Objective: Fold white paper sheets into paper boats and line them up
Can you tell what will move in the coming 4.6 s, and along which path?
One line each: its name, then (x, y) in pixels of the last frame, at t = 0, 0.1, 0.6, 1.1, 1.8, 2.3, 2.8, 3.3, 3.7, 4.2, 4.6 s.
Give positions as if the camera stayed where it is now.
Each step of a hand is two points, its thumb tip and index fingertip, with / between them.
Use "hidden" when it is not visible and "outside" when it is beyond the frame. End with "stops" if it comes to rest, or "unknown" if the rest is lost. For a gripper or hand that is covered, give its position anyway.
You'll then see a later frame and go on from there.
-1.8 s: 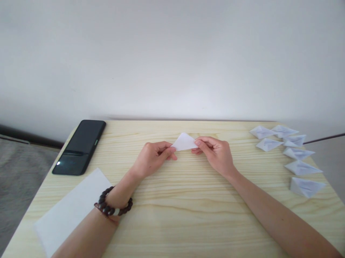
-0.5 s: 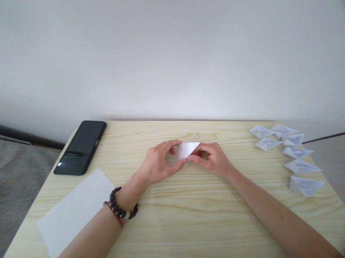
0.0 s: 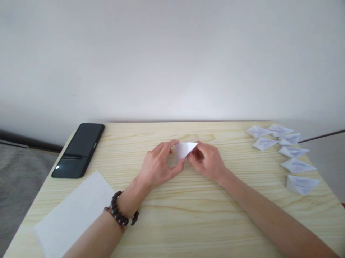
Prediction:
folded white paper: (185, 149) (187, 150) (182, 154) (182, 153) (182, 152) (181, 154) (183, 157) (181, 160) (181, 161) (183, 155) (187, 162)
left hand: (182, 159)/(180, 143) (183, 160)/(182, 144) (178, 154)/(182, 143) (180, 153)/(182, 141) (174, 151)/(182, 141) (179, 148)/(181, 142) (182, 152)/(183, 148) (182, 150)/(182, 151) (184, 151)/(182, 153) (189, 163)/(186, 165) (188, 168)/(185, 172)
right hand: (189, 154)/(191, 155) (187, 155)/(186, 151) (188, 155)/(183, 150) (190, 154)/(183, 149) (194, 154)/(181, 152) (191, 152)/(190, 151) (191, 153)/(197, 161) (188, 155)/(196, 163) (188, 157)/(196, 165) (190, 154)/(197, 161) (191, 152)/(193, 158)

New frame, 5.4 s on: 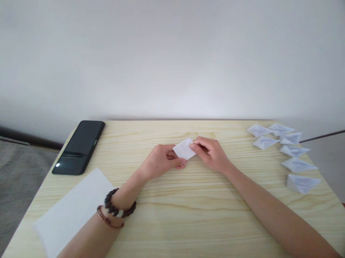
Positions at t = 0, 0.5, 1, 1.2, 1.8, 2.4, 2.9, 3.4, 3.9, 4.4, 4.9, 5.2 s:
left hand: (188, 162)/(186, 159) (185, 161)/(179, 133) (183, 160)/(180, 144) (182, 157)/(180, 145) (180, 153)/(178, 146) (180, 155)/(180, 147) (175, 151)/(177, 149) (173, 148)/(176, 149) (174, 147)/(174, 145) (175, 146)/(174, 146) stops
right hand: (191, 146)/(194, 153) (190, 146)/(192, 140) (190, 150)/(188, 146) (191, 153)/(185, 144) (192, 154)/(183, 146) (188, 149)/(184, 148) (187, 149)/(184, 150) (188, 147)/(187, 148) (187, 147)/(188, 150) (189, 146)/(189, 150) (188, 146)/(190, 148) (190, 148)/(179, 148)

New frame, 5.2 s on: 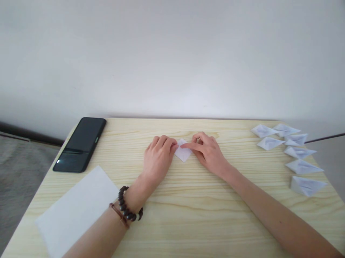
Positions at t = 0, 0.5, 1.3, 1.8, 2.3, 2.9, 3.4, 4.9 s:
folded white paper: (183, 150) (183, 150) (183, 150) (184, 150) (183, 151) (182, 150) (176, 149) (181, 159)
left hand: (176, 146)/(175, 146) (176, 146)/(175, 144) (174, 147)/(183, 140) (171, 147)/(182, 140) (174, 147)/(182, 141) (179, 150)/(178, 137) (177, 145)/(178, 137) (183, 155)/(180, 158)
right hand: (192, 147)/(182, 147) (203, 154)/(187, 149) (202, 153)/(188, 149) (201, 153)/(190, 146) (199, 153)/(187, 148) (194, 153)/(190, 148) (183, 147)/(185, 148) (187, 158)/(200, 164)

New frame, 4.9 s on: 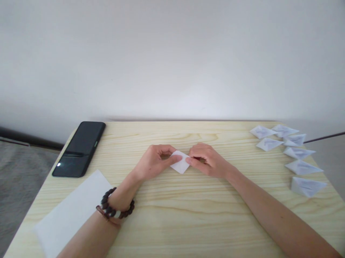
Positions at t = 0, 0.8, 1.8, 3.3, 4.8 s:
folded white paper: (181, 162) (184, 151) (182, 154) (183, 157) (182, 157)
left hand: (182, 158)/(180, 160) (182, 153)/(182, 153) (179, 151)/(180, 149) (171, 162)/(175, 156) (175, 173)/(184, 159)
right hand: (187, 161)/(199, 166) (192, 150)/(197, 159) (188, 153)/(185, 151) (197, 157)/(188, 153) (195, 158)/(184, 154)

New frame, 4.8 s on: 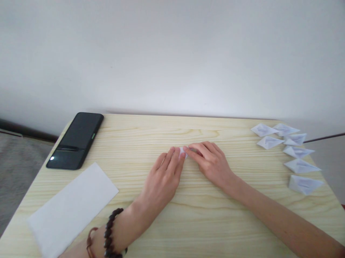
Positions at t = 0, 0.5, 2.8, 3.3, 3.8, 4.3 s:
folded white paper: (182, 152) (184, 152) (181, 154) (180, 143) (178, 144) (180, 149)
right hand: (195, 153)/(184, 149) (199, 151)/(191, 148) (186, 150)/(196, 161) (189, 144)/(191, 151) (185, 152)/(185, 152) (184, 153)/(185, 153)

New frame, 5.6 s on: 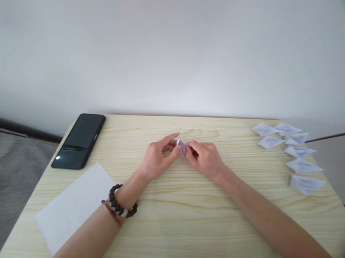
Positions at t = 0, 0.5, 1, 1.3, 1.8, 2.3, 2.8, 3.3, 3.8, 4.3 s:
left hand: (182, 148)/(181, 136) (176, 148)/(180, 140) (173, 148)/(178, 138) (179, 149)/(181, 140) (177, 147)/(183, 143) (181, 149)/(182, 148) (180, 143)/(180, 149) (179, 143)/(180, 147) (181, 147)/(180, 148) (181, 146)/(181, 147)
right hand: (186, 149)/(188, 155) (185, 148)/(185, 145) (186, 148)/(180, 146) (188, 147)/(182, 142) (190, 150)/(182, 150) (184, 154)/(185, 148) (181, 151)/(187, 159) (178, 154)/(185, 164) (180, 153)/(184, 163) (179, 156)/(183, 161)

